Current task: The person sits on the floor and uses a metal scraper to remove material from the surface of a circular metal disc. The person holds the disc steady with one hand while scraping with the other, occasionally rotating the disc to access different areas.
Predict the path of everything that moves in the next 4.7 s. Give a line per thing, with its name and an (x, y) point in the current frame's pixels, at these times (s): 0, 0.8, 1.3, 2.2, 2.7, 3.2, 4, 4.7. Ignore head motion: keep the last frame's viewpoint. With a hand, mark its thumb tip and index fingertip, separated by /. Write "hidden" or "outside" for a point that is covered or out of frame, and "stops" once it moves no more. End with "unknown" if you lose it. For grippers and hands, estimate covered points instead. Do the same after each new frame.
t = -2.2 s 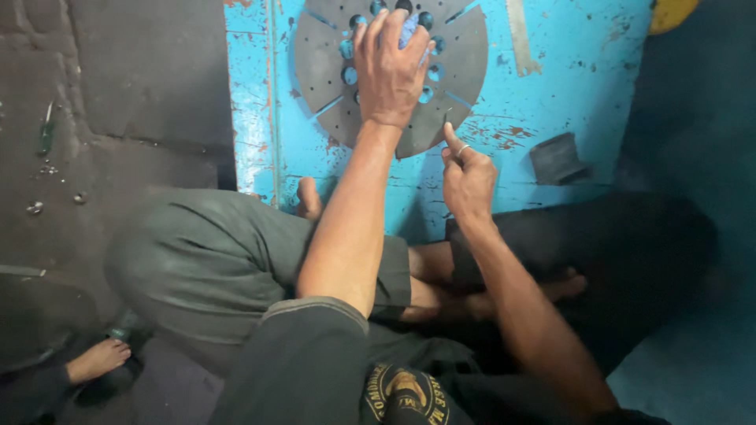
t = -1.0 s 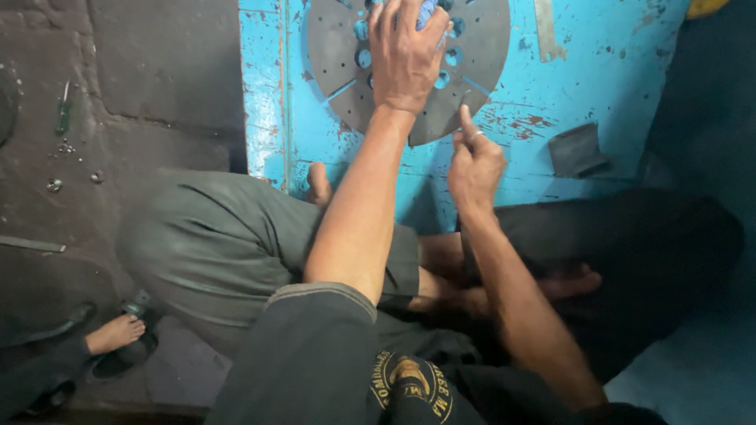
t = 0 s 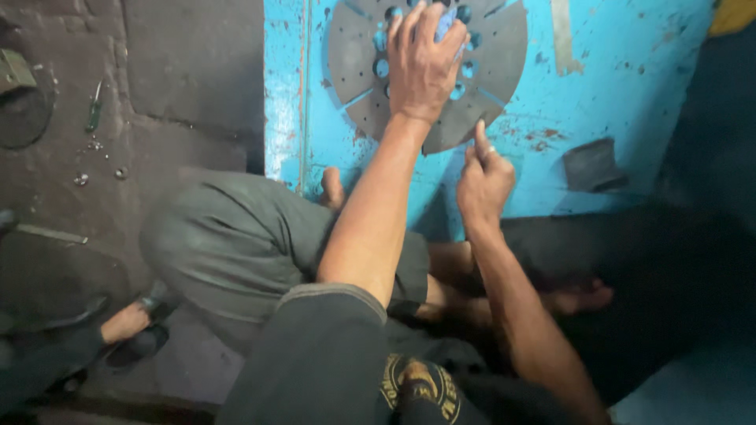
metal scraper with green handle: (481, 138) (479, 131) (474, 123) (472, 121) (478, 135) (473, 127) (462, 116) (474, 111)
left hand: (461, 38)/(456, 26) (460, 38)/(455, 25) (459, 39)/(454, 26) (459, 40)/(455, 24) (458, 39)/(454, 24) (458, 38)/(452, 25) (457, 32)/(452, 19) (463, 55)/(467, 39)
right hand: (469, 143)/(477, 112) (470, 144)/(479, 114) (466, 145)/(479, 117) (465, 139)/(477, 110) (462, 136)/(474, 107) (461, 138)/(472, 107) (464, 139)/(465, 106) (495, 140)/(475, 107)

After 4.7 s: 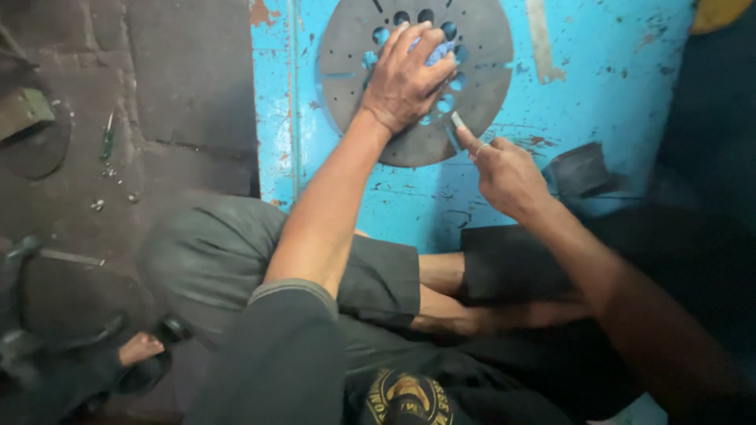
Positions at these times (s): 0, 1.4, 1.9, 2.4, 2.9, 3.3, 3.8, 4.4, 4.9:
metal scraper with green handle: (464, 131) (494, 114) (502, 115) (491, 123) (475, 140) (499, 116) (488, 133) (501, 107) (498, 122)
right hand: (486, 158)/(465, 128) (500, 146)/(488, 117) (508, 141)/(501, 114) (513, 146)/(497, 116) (498, 157)/(485, 130) (503, 160)/(489, 131) (500, 162)/(487, 139) (507, 152)/(490, 130) (504, 147)/(495, 125)

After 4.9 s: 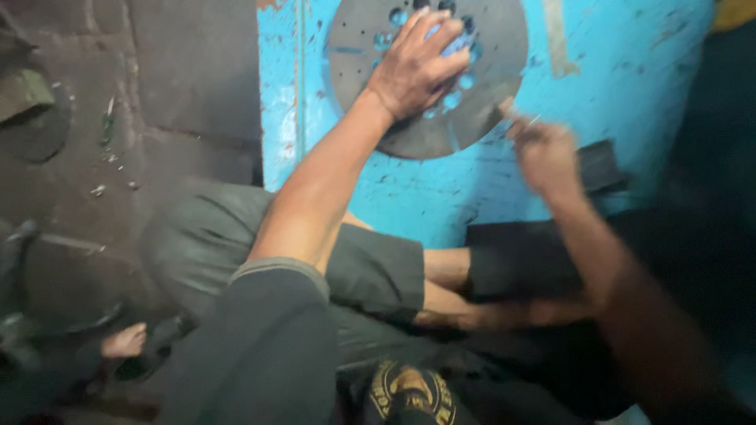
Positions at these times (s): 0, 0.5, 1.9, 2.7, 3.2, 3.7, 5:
metal scraper with green handle: (506, 111) (490, 123) (500, 86) (485, 104) (483, 105) (485, 106) (498, 68)
right hand: (512, 136)/(502, 114) (509, 130)/(493, 126) (497, 122)/(494, 95) (497, 139)/(478, 116) (496, 133)/(481, 107) (499, 131)/(489, 102) (494, 112)/(507, 52)

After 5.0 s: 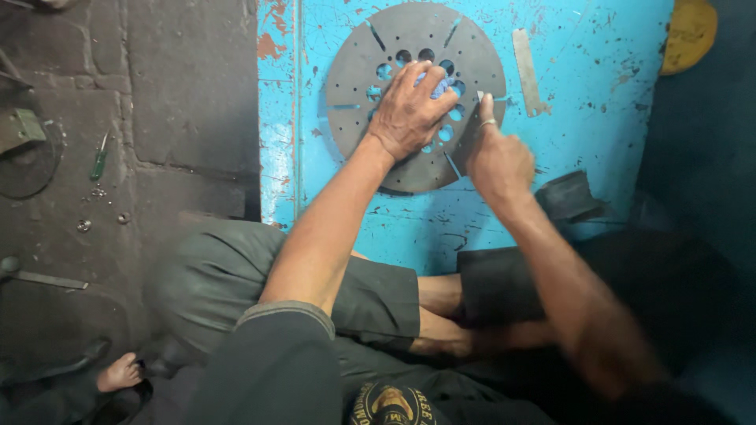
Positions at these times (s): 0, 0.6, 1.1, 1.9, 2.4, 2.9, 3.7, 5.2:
metal scraper with green handle: (483, 107) (481, 106) (480, 105) (485, 99) (479, 91) (487, 83) (494, 75) (474, 74)
right hand: (481, 146)/(490, 94) (489, 135)/(495, 86) (485, 134)/(491, 89) (491, 133)/(494, 77) (492, 128)/(497, 67) (487, 134)/(492, 68) (493, 123)/(498, 58) (495, 110)/(485, 54)

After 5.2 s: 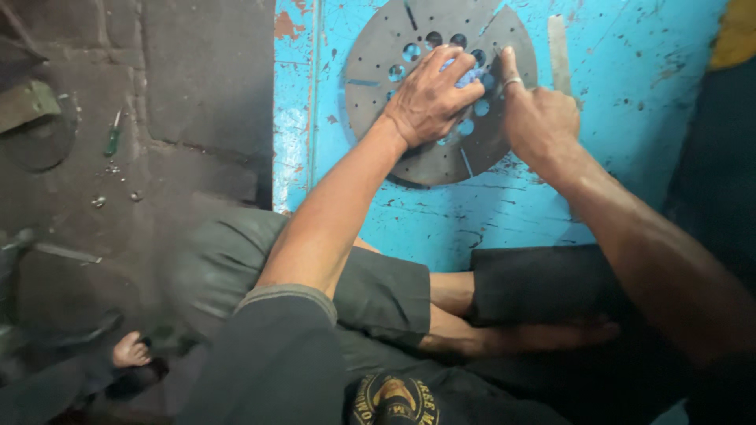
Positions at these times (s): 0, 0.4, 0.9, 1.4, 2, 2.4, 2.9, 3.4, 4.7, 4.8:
metal scraper with green handle: (502, 65) (508, 59) (506, 57) (503, 55) (516, 38) (510, 42) (511, 45) (501, 55) (524, 28) (502, 56)
right hand: (522, 104)/(515, 44) (521, 102)/(522, 42) (524, 103)/(520, 40) (519, 99)/(511, 34) (525, 86)/(518, 27) (523, 91)/(521, 31) (520, 89)/(507, 31) (514, 96)/(503, 42) (532, 88)/(526, 25) (530, 87)/(517, 22)

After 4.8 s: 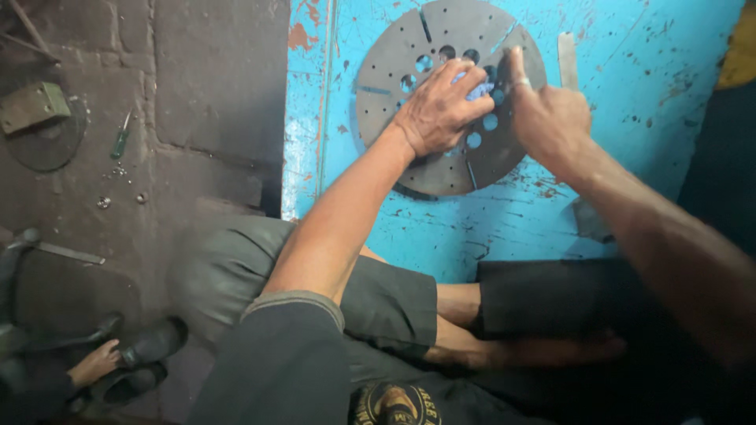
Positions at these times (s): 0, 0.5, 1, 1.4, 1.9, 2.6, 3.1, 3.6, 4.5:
metal scraper with green handle: (509, 64) (519, 53) (509, 63) (519, 58) (519, 65) (529, 66) (532, 73) (531, 77) (528, 93)
right hand: (536, 94)/(524, 30) (541, 89)/(531, 25) (534, 93)/(520, 32) (533, 100)/(530, 44) (533, 105)/(528, 45) (537, 113)/(536, 55) (533, 121)/(539, 58) (530, 126)/(539, 66) (531, 135)/(536, 80)

